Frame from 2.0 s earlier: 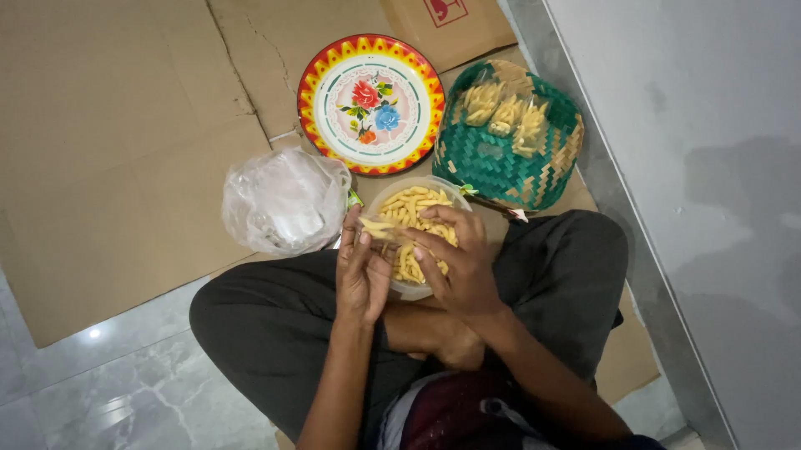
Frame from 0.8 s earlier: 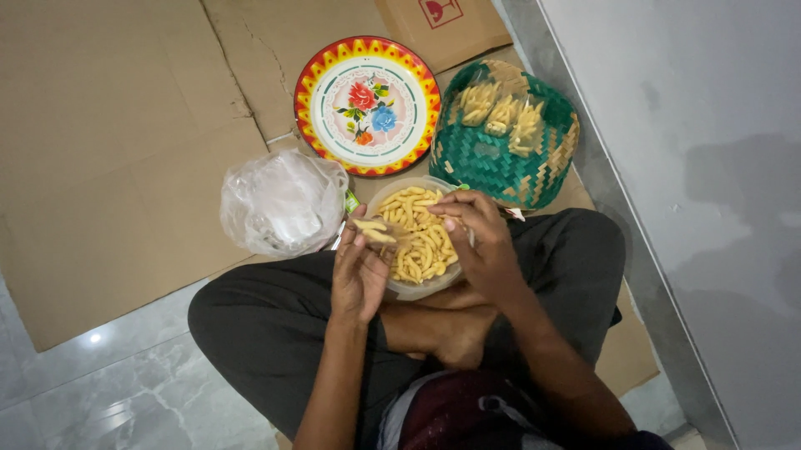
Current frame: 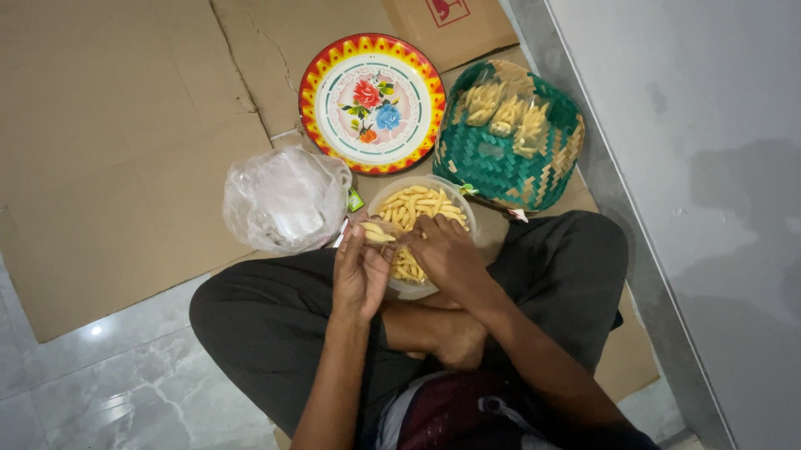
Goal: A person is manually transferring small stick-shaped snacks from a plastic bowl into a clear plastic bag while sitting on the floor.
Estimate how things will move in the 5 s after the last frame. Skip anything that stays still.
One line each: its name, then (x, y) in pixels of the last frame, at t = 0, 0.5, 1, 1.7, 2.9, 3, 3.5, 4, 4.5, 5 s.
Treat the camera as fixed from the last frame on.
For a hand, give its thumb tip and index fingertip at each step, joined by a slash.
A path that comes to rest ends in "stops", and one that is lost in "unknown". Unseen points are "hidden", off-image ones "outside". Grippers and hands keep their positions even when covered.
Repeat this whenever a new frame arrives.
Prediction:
small clear bag of snack sticks: (380, 233) (377, 234) (377, 231) (378, 232) (378, 228) (379, 228) (376, 229) (376, 229) (472, 170) (498, 137)
left hand: (357, 229)/(365, 216) (349, 229)/(361, 210) (352, 229)/(359, 209) (354, 231)/(362, 210) (356, 229)/(362, 215) (356, 230)/(362, 216) (359, 230)/(364, 212) (365, 235)/(367, 216) (290, 245)/(288, 224) (303, 239)/(300, 226)
right hand: (413, 247)/(411, 244) (412, 254)/(412, 250) (445, 260)/(445, 257) (437, 220)/(443, 210) (395, 229)/(396, 222) (395, 226)/(398, 220) (386, 243)/(379, 224) (396, 236)/(390, 226) (499, 171)/(493, 170) (508, 137)/(503, 136)

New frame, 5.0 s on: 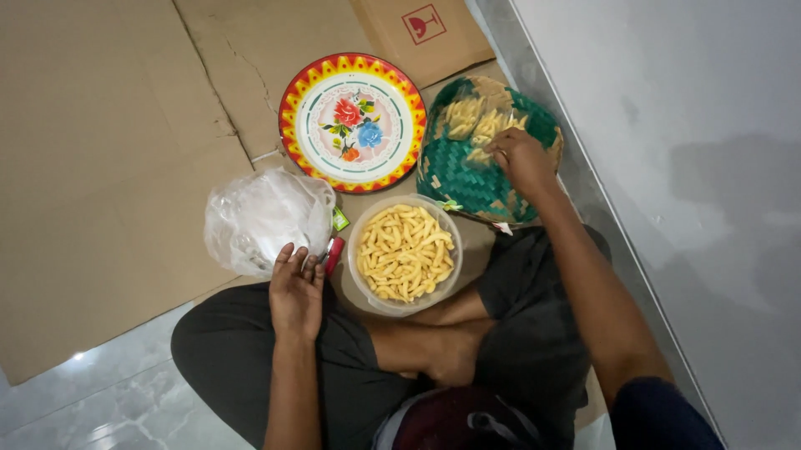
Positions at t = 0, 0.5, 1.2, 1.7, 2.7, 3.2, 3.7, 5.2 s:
left hand: (293, 259)/(289, 245) (300, 257)/(298, 245) (304, 258)/(301, 245) (308, 257)/(305, 243) (274, 211)/(235, 201) (265, 226)/(255, 222) (243, 220)/(224, 223) (418, 293)/(419, 277)
right hand: (493, 149)/(488, 148) (490, 145)/(495, 150) (500, 159)/(499, 151) (506, 161)/(505, 143) (576, 218)/(580, 201) (578, 219)/(580, 199) (575, 219)/(578, 198) (425, 279)/(427, 270)

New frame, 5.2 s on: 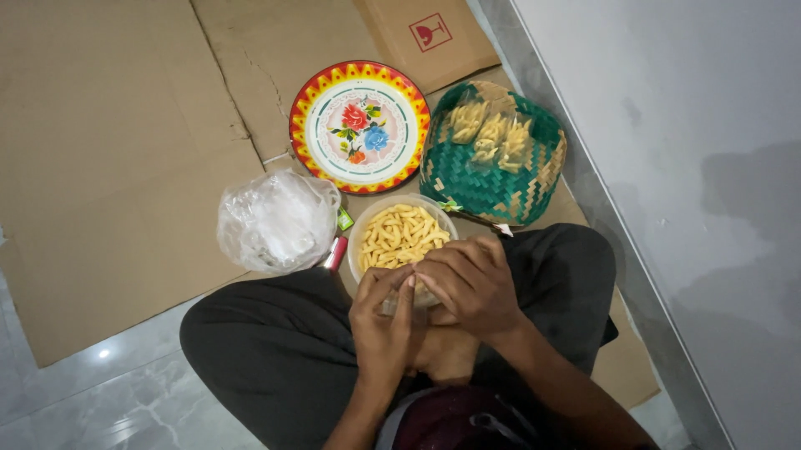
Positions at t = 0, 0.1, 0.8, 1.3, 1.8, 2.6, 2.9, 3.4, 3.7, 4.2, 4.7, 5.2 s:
small clear bag of snack sticks: (484, 149) (484, 149) (484, 149) (484, 149) (484, 149) (484, 149) (484, 149) (476, 163) (484, 149) stops
left hand: (413, 286)/(416, 270) (415, 286)/(417, 269) (428, 293)/(426, 283) (421, 291)/(414, 275) (419, 289)/(414, 282) (420, 296)/(418, 282) (418, 294)/(416, 282) (416, 292)/(414, 280) stops
right hand: (421, 273)/(422, 263) (424, 272)/(425, 262) (435, 282)/(439, 272) (484, 257)/(486, 249) (492, 244)/(491, 229) (515, 209)/(513, 196) (514, 207)/(506, 197) (478, 189)/(478, 186) (500, 164)/(493, 152) (506, 153)/(502, 135) (503, 161)/(500, 137) (480, 251)/(481, 255)

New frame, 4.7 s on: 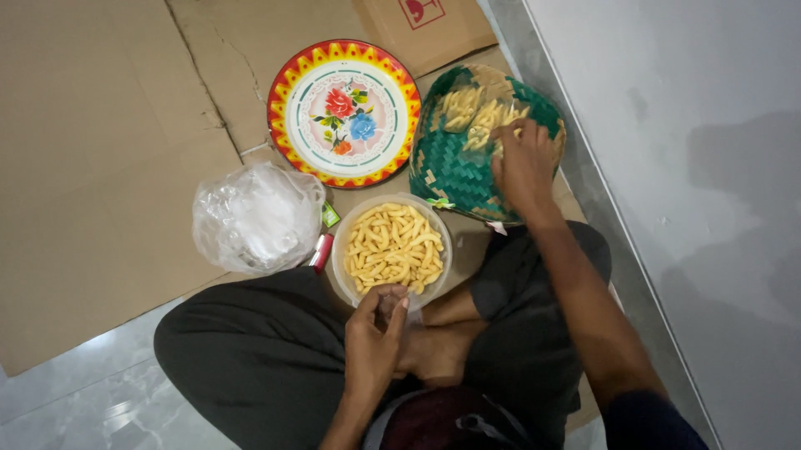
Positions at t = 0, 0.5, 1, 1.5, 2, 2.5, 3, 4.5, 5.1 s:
small clear plastic bag: (407, 312) (409, 322) (414, 330) (414, 331) (417, 338) (418, 331) (417, 330) (412, 326) (413, 323)
left hand: (404, 307)/(405, 294) (404, 308)/(403, 295) (408, 309)/(406, 296) (407, 309)/(407, 297) (417, 315)/(410, 300) (418, 321)/(412, 307) (411, 321)/(412, 307) (401, 315)/(404, 308) (408, 322)/(409, 304)
right hand: (499, 160)/(497, 135) (475, 252)/(477, 256) (471, 251)/(470, 254) (467, 255)/(473, 256) (524, 192)/(522, 184) (415, 308)/(410, 298) (418, 305)/(419, 296) (415, 311)/(415, 299) (415, 311)/(421, 304)

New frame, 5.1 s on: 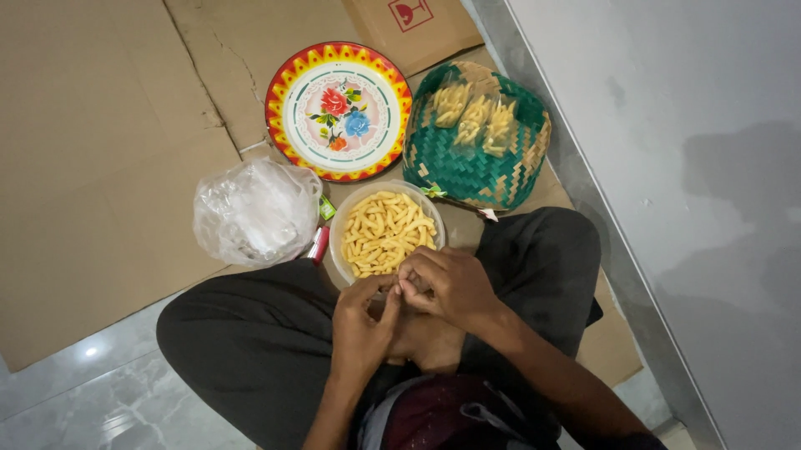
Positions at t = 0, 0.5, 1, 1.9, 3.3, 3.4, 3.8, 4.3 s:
left hand: (396, 297)/(397, 281) (399, 295)/(395, 290) (400, 295)/(400, 289) (387, 289)/(393, 279) (405, 308)/(399, 294) (406, 310)/(399, 287) (408, 312)/(404, 288) (411, 314)/(418, 271)
right hand: (403, 286)/(408, 278) (404, 286)/(408, 275) (420, 296)/(421, 282) (519, 183)/(518, 173) (414, 305)/(406, 289) (417, 306)/(410, 293) (415, 313)/(403, 297) (411, 326)/(401, 311)

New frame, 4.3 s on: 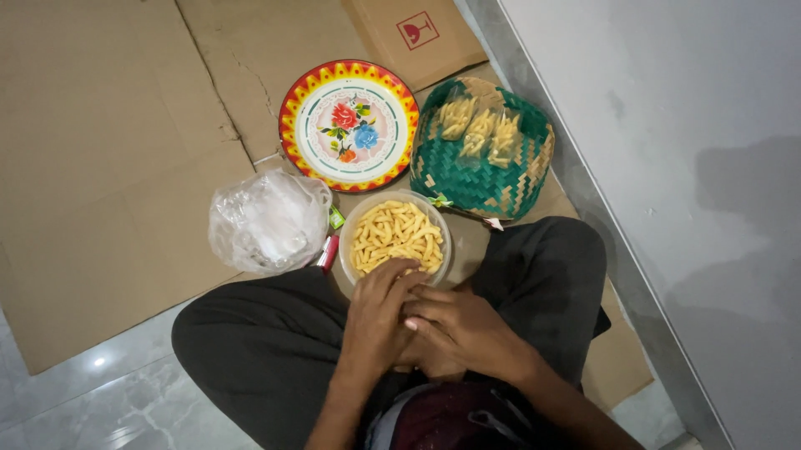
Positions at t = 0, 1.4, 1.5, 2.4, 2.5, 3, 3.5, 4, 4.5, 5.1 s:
small clear plastic bag: (411, 297) (418, 290) (416, 287) (356, 252) (356, 249) (358, 247) (363, 247) (373, 249) (392, 246) (378, 246)
yellow snack stick: hidden hidden hidden (426, 237) (426, 237) (391, 250) (379, 250) (371, 251) (382, 250) (371, 250)
left hand: (418, 317)/(426, 275) (394, 302)/(412, 260) (390, 301)/(413, 260) (352, 259)/(336, 227) (354, 254)/(338, 223) (359, 253)/(340, 221) (365, 257)/(348, 224) (376, 259)/(358, 226) (369, 258)/(345, 221) (354, 253)/(328, 223)
right hand: (418, 329)/(409, 314) (422, 325)/(398, 290) (425, 324)/(406, 274) (432, 237)/(431, 227) (433, 242)/(434, 230) (397, 256)/(396, 245) (397, 254)/(387, 249) (397, 270)/(389, 251) (411, 257)/(407, 244) (434, 244)/(421, 230)

